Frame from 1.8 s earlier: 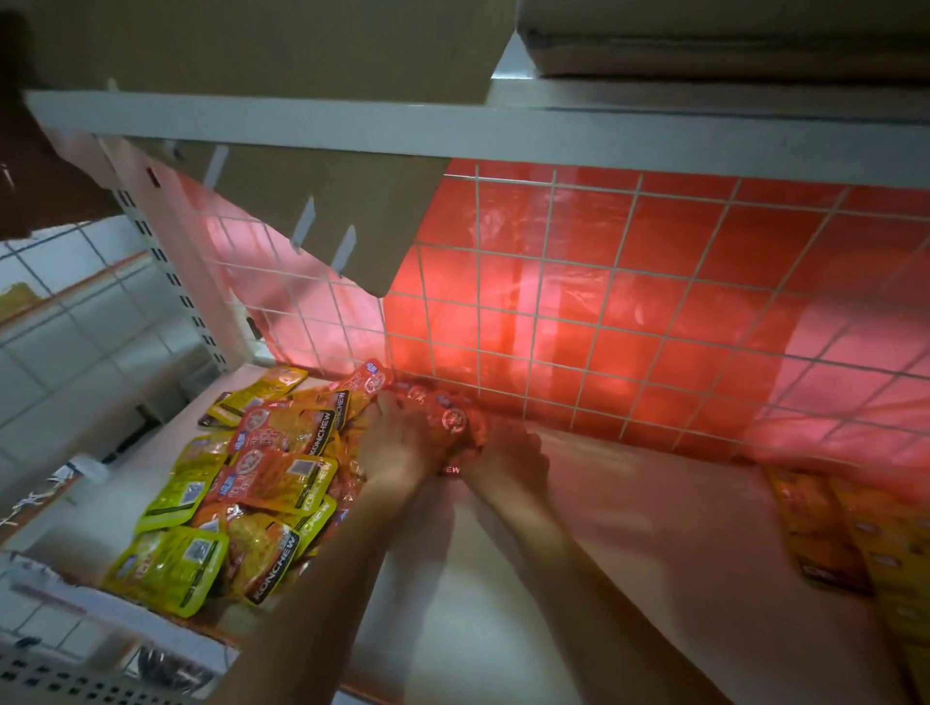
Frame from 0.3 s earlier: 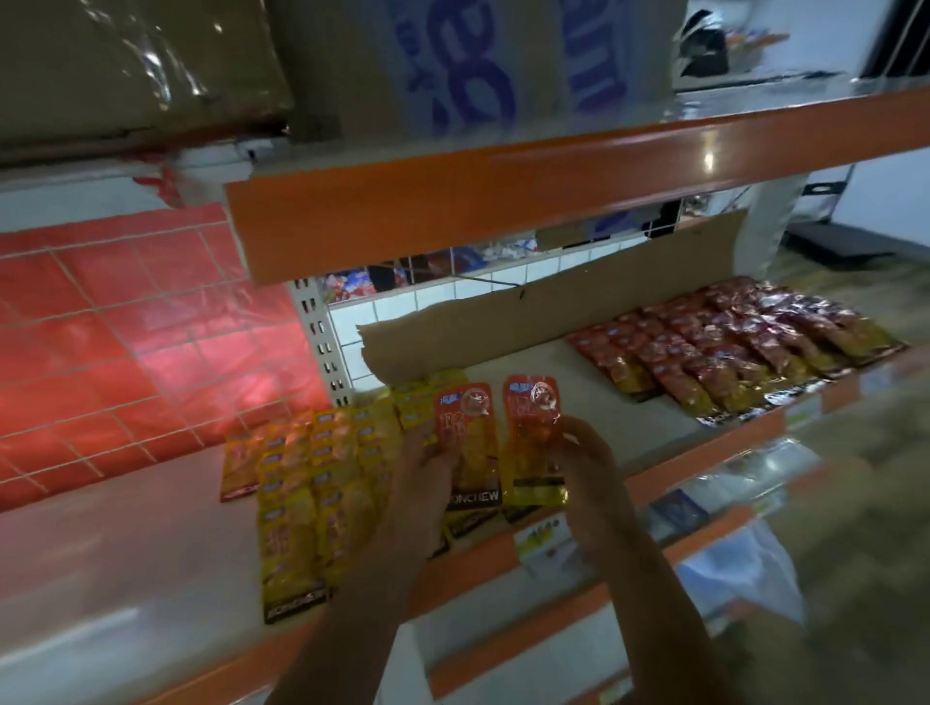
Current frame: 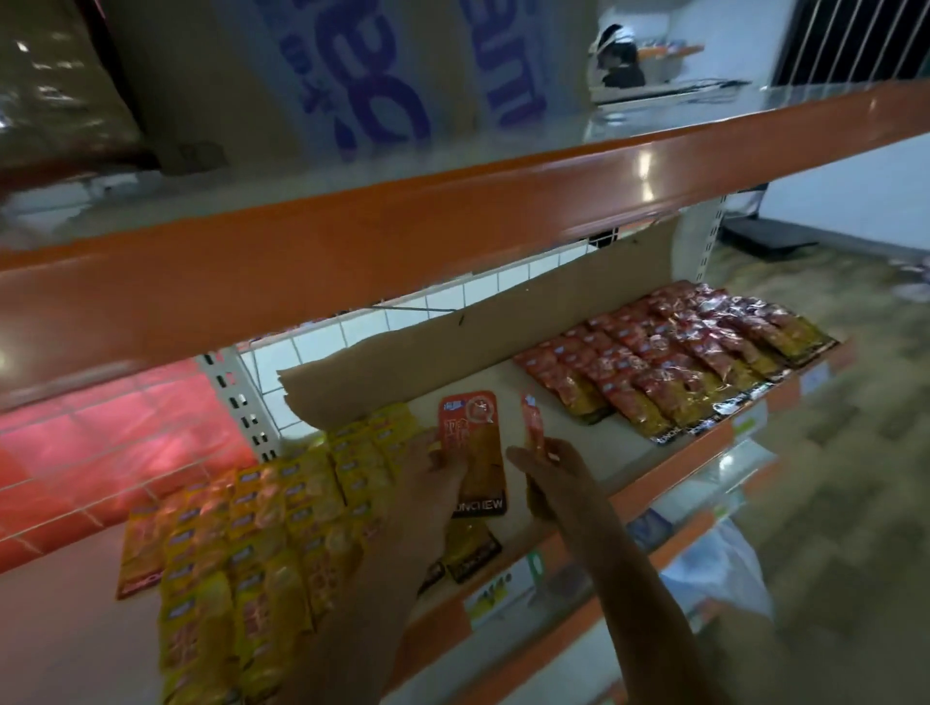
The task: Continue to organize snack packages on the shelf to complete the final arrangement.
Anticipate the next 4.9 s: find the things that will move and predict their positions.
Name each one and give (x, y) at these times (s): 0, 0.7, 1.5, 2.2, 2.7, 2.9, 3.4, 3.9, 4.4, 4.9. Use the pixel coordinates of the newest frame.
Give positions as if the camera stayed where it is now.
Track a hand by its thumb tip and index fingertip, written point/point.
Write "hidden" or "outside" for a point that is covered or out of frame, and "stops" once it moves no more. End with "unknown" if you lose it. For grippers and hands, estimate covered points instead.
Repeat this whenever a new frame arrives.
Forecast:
red snack packet: (472, 452) (585, 407) hidden hidden hidden hidden hidden hidden hidden hidden
red snack packet: (535, 440) (656, 354) (633, 399) (631, 418) stops
left hand: (467, 447)/(454, 430) (574, 393)/(562, 401) (587, 395)/(568, 403) (600, 418)/(569, 401) (562, 423)/(542, 410) (497, 484)/(483, 459) outside outside outside outside
right hand: (509, 449)/(521, 450) (649, 362)/(658, 365) (624, 395)/(624, 396) (611, 404)/(610, 401) (575, 414)/(565, 403) (505, 459)/(493, 447) outside outside outside outside

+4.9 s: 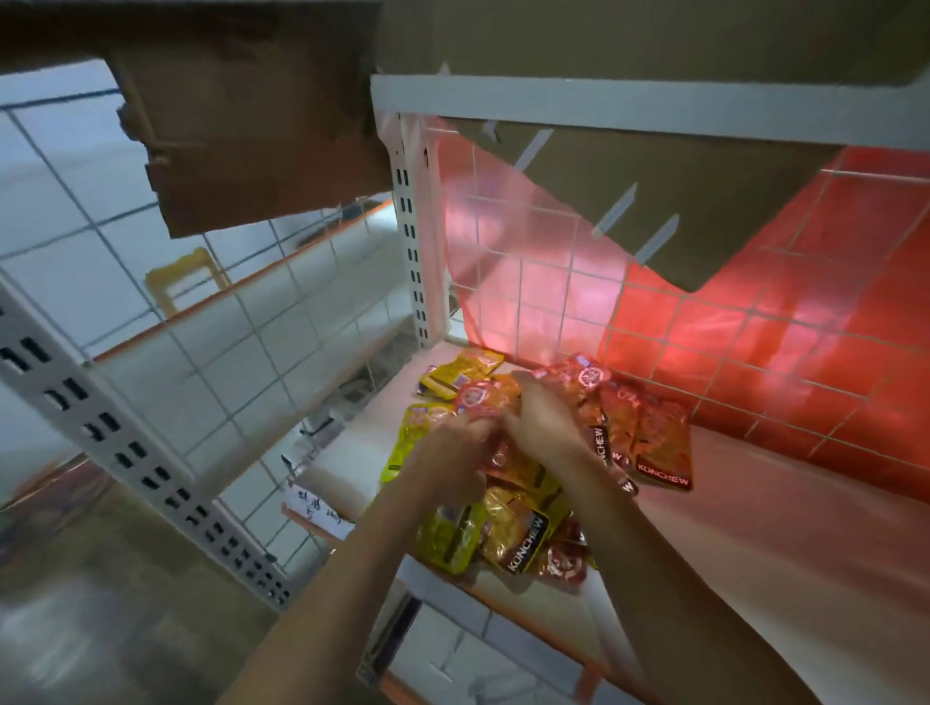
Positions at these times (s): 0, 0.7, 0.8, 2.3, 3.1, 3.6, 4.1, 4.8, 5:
red snack packet: hidden (587, 404) (635, 425) hidden outside outside outside hidden hidden
red snack packet: (487, 400) (651, 423) (710, 456) hidden hidden hidden outside outside outside
left hand: (472, 469)/(497, 427) (591, 442)/(618, 408) (632, 449)/(667, 422) unknown
right hand: (501, 407)/(506, 378) (662, 431)/(663, 426) (726, 457)/(723, 448) unknown

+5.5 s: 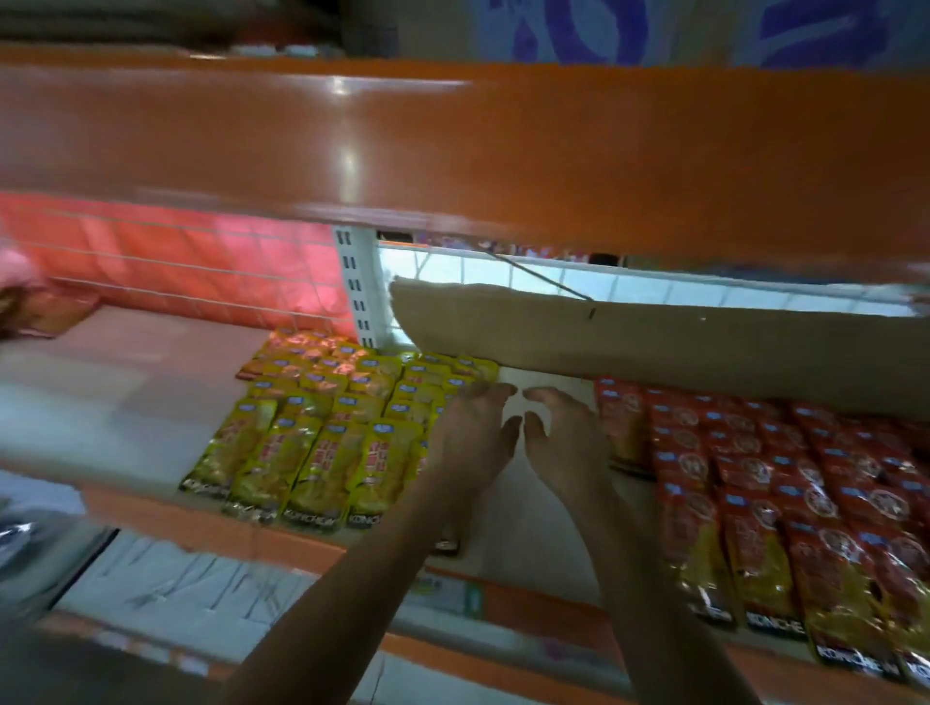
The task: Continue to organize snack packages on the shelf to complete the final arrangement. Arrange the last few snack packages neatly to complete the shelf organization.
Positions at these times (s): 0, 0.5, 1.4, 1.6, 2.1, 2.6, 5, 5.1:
yellow snack packet: hidden hidden outside outside outside outside (204, 356) (208, 353)
yellow snack packet: hidden hidden outside outside outside outside (259, 389) (276, 382)
left hand: (517, 414)/(512, 382) (92, 488)/(91, 436) outside outside outside outside (212, 355)/(226, 345) (217, 357)/(224, 349)
right hand: (529, 411)/(524, 386) (101, 466)/(105, 432) outside outside outside outside (232, 378)/(207, 386) (242, 367)/(233, 378)

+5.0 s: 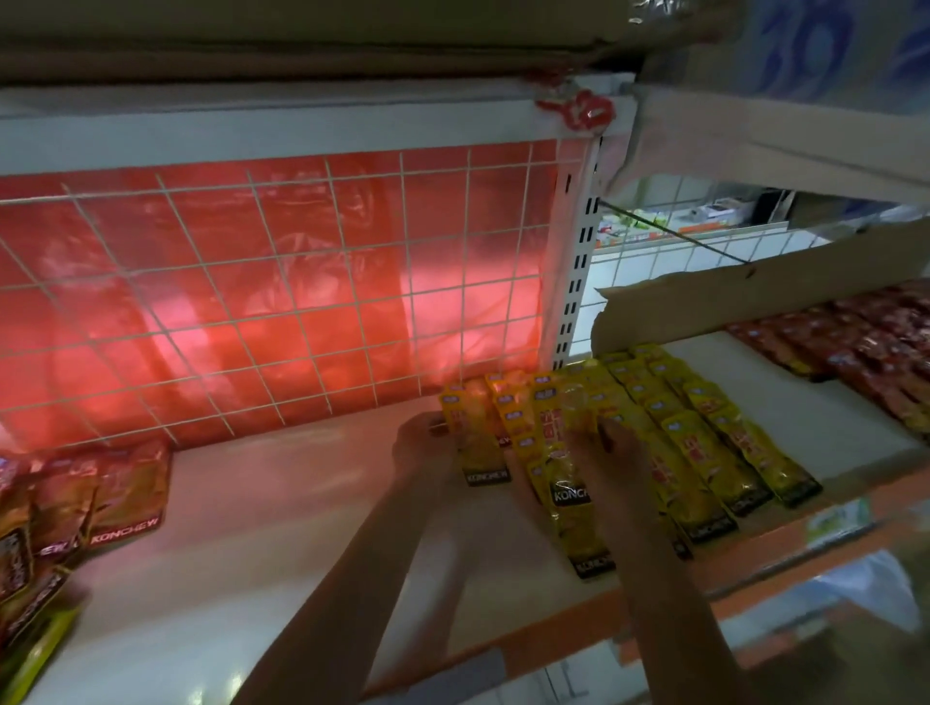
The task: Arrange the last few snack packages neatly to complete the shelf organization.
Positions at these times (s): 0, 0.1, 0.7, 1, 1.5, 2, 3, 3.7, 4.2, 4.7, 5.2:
yellow snack packet: (559, 439) (560, 426) (541, 401) (524, 405) (473, 439) (495, 462) (486, 459) stops
red snack packet: (61, 506) (61, 506) (61, 506) (61, 506) (61, 506) (61, 506) (61, 506) (74, 479) (129, 478) (300, 455) (672, 467)
red snack packet: (128, 494) (128, 494) (128, 494) (128, 494) (128, 494) (128, 494) (128, 494) (122, 482) (184, 480) (364, 447) (735, 467)
left hand: (474, 430)/(469, 415) (479, 431)/(477, 419) (477, 425)/(473, 422) (473, 404)/(464, 404) (461, 441)/(460, 423) (485, 451)/(470, 437) (230, 536)/(199, 507) (67, 495)/(74, 478) (152, 487)/(104, 465) (309, 435)/(295, 425) (658, 463)/(658, 463)
right hand: (570, 433)/(576, 448) (568, 418)/(571, 433) (539, 390)/(545, 405) (526, 396)/(521, 390) (518, 404)/(509, 381) (526, 416)/(517, 398) (258, 509)/(242, 478) (103, 497)/(151, 453) (163, 482)/(193, 447) (374, 433)/(371, 418) (726, 432)/(724, 436)

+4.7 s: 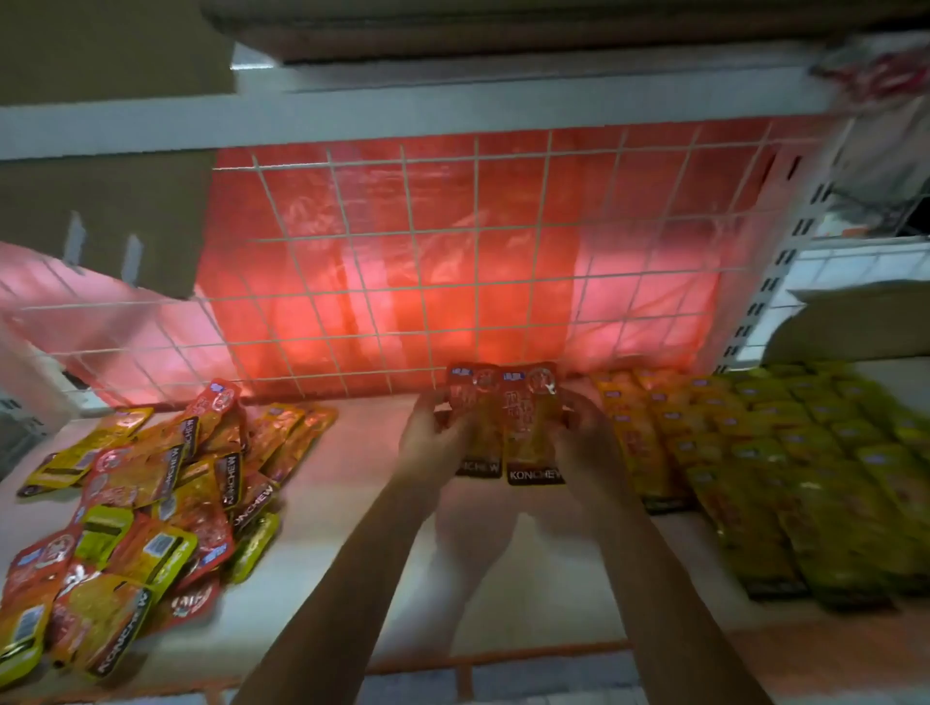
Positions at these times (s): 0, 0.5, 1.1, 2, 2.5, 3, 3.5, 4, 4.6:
red snack packet: (475, 420) (912, 509) outside outside outside hidden hidden hidden hidden
red snack packet: (532, 423) outside outside outside outside outside outside outside outside
left hand: (484, 403)/(468, 391) (885, 500)/(889, 501) outside outside outside outside outside outside (485, 574)/(430, 527)
right hand: (539, 411)/(535, 395) outside outside outside outside outside outside outside (523, 560)/(499, 504)

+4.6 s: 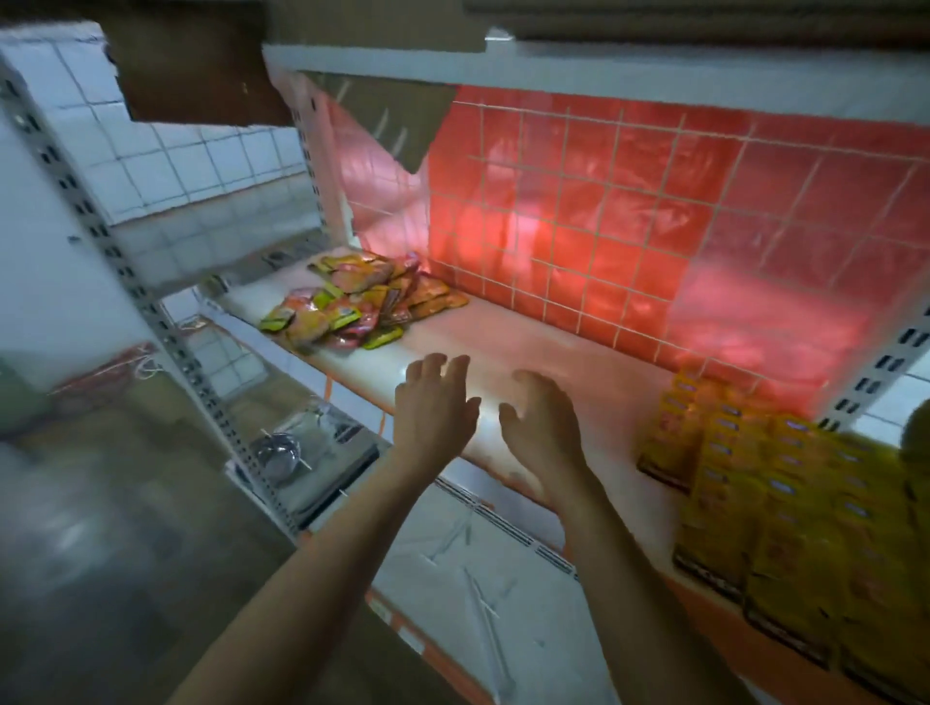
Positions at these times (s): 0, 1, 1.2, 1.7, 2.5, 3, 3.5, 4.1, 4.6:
red snack packet: hidden (365, 282) (367, 288) (392, 313) (644, 446) outside outside outside hidden
red snack packet: hidden (335, 305) (341, 309) (404, 304) (715, 517) outside outside outside outside
left hand: (475, 394)/(460, 350) (350, 295)/(364, 268) (363, 292)/(376, 272) (395, 332)/(430, 280) (635, 463)/(651, 439) outside outside outside outside
right hand: (502, 401)/(511, 367) (355, 297)/(395, 295) (359, 300)/(390, 301) (403, 312)/(420, 301) (684, 494)/(714, 477) outside outside outside outside

